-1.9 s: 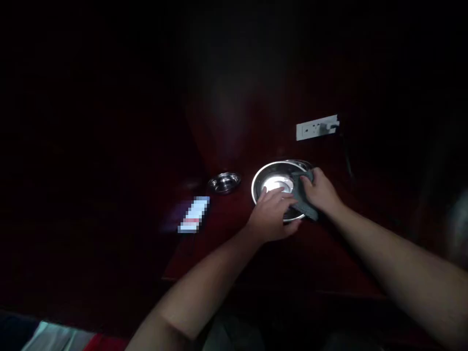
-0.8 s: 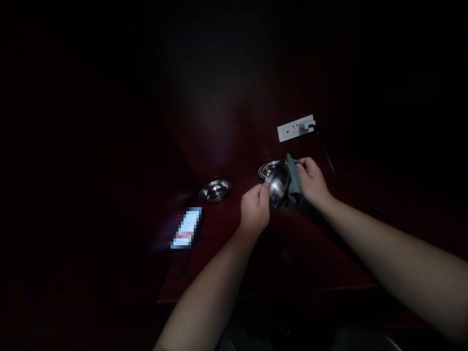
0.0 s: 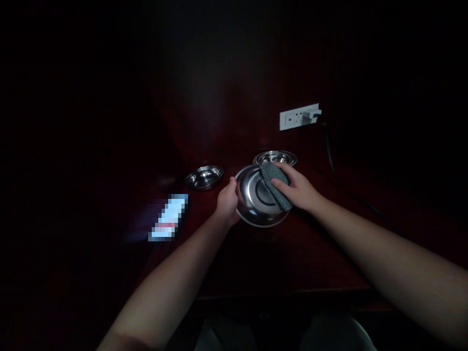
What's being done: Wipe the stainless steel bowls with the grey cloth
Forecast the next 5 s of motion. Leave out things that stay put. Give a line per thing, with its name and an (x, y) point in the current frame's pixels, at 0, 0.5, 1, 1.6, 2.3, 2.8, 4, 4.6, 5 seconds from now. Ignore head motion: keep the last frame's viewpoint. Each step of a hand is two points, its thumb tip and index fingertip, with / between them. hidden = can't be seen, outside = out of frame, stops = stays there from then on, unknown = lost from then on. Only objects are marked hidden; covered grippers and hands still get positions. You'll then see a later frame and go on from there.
left hand: (234, 178)/(243, 183) (230, 179)/(246, 183) (230, 186)/(241, 189) (236, 179)/(243, 184) (245, 182)/(244, 180) (246, 181)/(244, 181) (245, 180)/(245, 181) (244, 179)/(245, 180) (242, 178)/(246, 177)
right hand: (270, 181)/(268, 166) (269, 177)/(270, 176) (269, 181)/(273, 178) (268, 181)/(274, 178) (275, 173)/(278, 173) (272, 177)/(277, 175) (280, 171)/(273, 172) (271, 179)/(275, 176) (272, 176)/(279, 173)

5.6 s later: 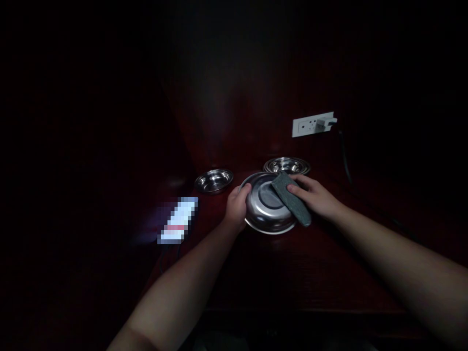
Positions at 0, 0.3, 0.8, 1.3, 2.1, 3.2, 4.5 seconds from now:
left hand: (250, 183)/(251, 187) (249, 182)/(251, 187) (252, 183)/(253, 187) (254, 184)/(254, 187) (256, 184)/(256, 189) (261, 192)/(257, 186) (255, 187)/(258, 188)
right hand: (285, 186)/(282, 182) (290, 181)/(282, 182) (286, 186)/(285, 183) (287, 181)/(289, 182) (289, 180)/(295, 184) (291, 177)/(291, 180) (286, 182)/(292, 185)

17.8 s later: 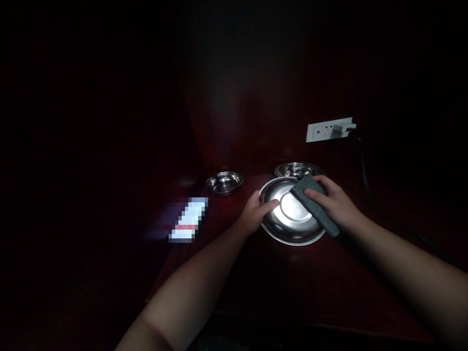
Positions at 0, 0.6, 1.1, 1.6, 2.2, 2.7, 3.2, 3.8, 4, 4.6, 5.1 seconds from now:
large stainless steel bowl: (293, 210) (294, 210) (293, 210) (293, 210) (293, 209) (293, 211) (292, 210) (294, 211) (294, 211) (293, 210) (294, 200)
right hand: (302, 190)/(306, 185) (302, 190)/(306, 185) (302, 190)/(306, 185) (302, 190)/(305, 185) (303, 190)/(306, 185) (302, 190)/(305, 185) (302, 190)/(305, 185) (302, 191)/(304, 185) (302, 191)/(305, 186) (303, 191)/(305, 185) (308, 183)/(315, 180)

